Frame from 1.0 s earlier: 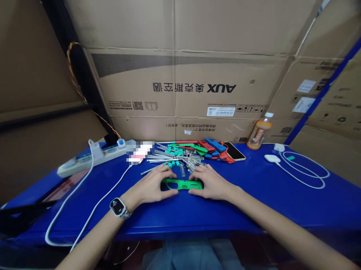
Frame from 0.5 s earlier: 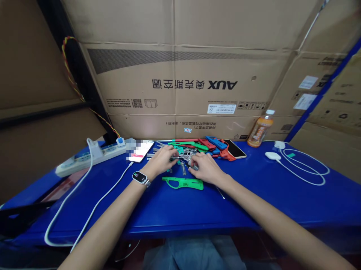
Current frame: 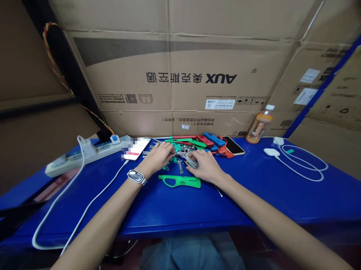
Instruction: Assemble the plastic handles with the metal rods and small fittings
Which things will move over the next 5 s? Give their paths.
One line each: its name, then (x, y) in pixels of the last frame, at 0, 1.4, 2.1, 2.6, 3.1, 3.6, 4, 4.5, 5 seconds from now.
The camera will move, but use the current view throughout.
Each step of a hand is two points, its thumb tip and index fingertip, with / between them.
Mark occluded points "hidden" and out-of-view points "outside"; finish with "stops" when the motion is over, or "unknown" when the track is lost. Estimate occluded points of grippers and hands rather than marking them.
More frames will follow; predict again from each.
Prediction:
clear lighter reservoir with thin tube: (191, 160) (196, 166) (190, 177) stops
left hand: (174, 154)/(172, 155) (170, 157)/(174, 156) (166, 170)/(168, 171) (172, 178)/(172, 179) (178, 183)/(180, 183) (175, 184)/(180, 185) (174, 185)/(174, 190) stops
right hand: (188, 167)/(191, 160) (186, 171)/(192, 161) (178, 186)/(182, 180) (181, 184)/(182, 182) (183, 184)/(182, 182) (183, 182)/(182, 183) stops

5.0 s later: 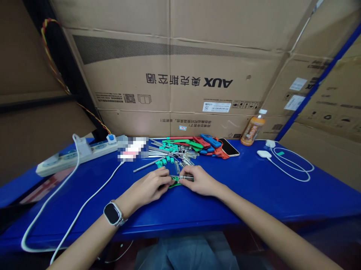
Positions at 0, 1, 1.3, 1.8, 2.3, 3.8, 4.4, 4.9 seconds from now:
green plastic handle shell half: (178, 183) (177, 184) (178, 186) (183, 184) (183, 184) (185, 184) stops
left hand: (169, 183)/(172, 188) (171, 184)/(175, 190) (173, 189)/(175, 193) (177, 181)/(179, 178) (184, 178)/(180, 178) (182, 188)/(186, 179) (182, 185)/(186, 180) (182, 184)/(185, 178)
right hand: (180, 181)/(181, 181) (180, 180)/(180, 181) (178, 179)/(178, 181) (183, 176)/(182, 175) (185, 179)/(185, 172) (187, 182)/(185, 182) (188, 181)/(186, 183) (190, 180)/(188, 183)

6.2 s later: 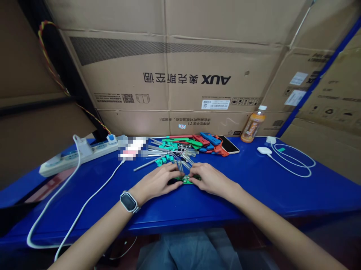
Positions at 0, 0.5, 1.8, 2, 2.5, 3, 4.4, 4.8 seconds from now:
green plastic handle shell half: (186, 180) (187, 180) (179, 179) (178, 179) (178, 179) (179, 179) stops
left hand: (182, 183)/(186, 178) (182, 182)/(186, 174) (162, 178)/(166, 179) (162, 178)/(165, 179) (165, 178)/(164, 180) (166, 179)/(165, 179) (172, 177)/(170, 181) (172, 179)/(167, 184)
right hand: (190, 179)/(191, 182) (190, 180)/(192, 181) (169, 176)/(168, 178) (171, 176)/(170, 179) (171, 176)/(170, 179) (172, 176)/(170, 179) (181, 176)/(178, 178) (183, 176)/(180, 179)

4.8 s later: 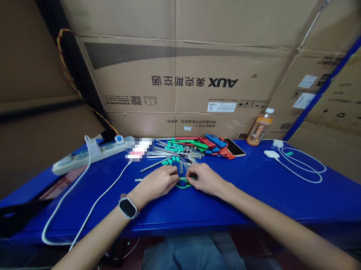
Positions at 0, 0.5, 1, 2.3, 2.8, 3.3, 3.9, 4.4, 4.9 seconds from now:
left hand: (178, 181)/(174, 186) (178, 178)/(176, 182) (175, 176)/(179, 180) (176, 181)/(181, 182) (177, 186)/(182, 181) (180, 186)/(182, 182) (159, 162)/(162, 162) (168, 164)/(166, 164) (182, 166)/(176, 166)
right hand: (189, 178)/(187, 181) (190, 178)/(186, 181) (189, 177)/(186, 181) (189, 187)/(186, 185) (189, 186)/(186, 184) (189, 183)/(185, 181) (177, 163)/(177, 164) (169, 164)/(169, 163) (178, 160)/(173, 158)

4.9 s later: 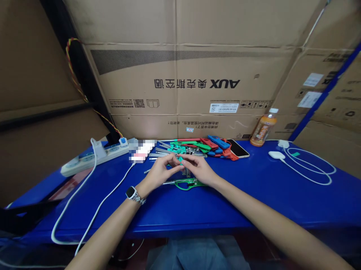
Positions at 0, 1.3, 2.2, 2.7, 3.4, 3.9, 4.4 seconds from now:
silver metal rod: (163, 183) (155, 185) (158, 184) (157, 186) hidden hidden (162, 182)
small teal plastic trigger: (180, 159) (186, 183) (188, 180) stops
left hand: (185, 167)/(179, 168) (181, 181)/(184, 184) (185, 187)/(183, 189) (184, 185)/(182, 188) (183, 185)/(185, 184) (192, 188)/(190, 177) (184, 165)/(182, 166)
right hand: (180, 162)/(176, 160) (196, 186)/(195, 188) (189, 182)/(187, 180) (191, 181)/(189, 180) (188, 182)/(188, 182) (200, 157)/(198, 157) (187, 144)/(185, 141)

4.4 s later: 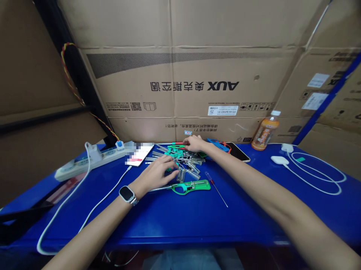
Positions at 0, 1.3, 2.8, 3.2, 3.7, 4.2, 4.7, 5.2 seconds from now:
green plastic handle shell half: (192, 186) (192, 186) (183, 192) (183, 192) (184, 193) (183, 192) (183, 192) (183, 189)
green plastic handle cover half: (195, 149) (186, 185) (187, 185) (187, 186) (187, 187) (187, 186) stops
left hand: (179, 171)/(178, 171) (166, 177)/(172, 181) (171, 189)/(170, 188) (173, 189)/(171, 188) (171, 190)/(170, 188) (172, 191)/(167, 190) (170, 191)/(168, 186) (175, 187)/(174, 186)
right hand: (185, 148)/(182, 144) (188, 192)/(187, 183) (190, 191)/(189, 183) (191, 190)/(189, 183) (191, 191)/(188, 183) (189, 191)/(187, 184) (190, 194)/(194, 184) (190, 191)/(192, 184)

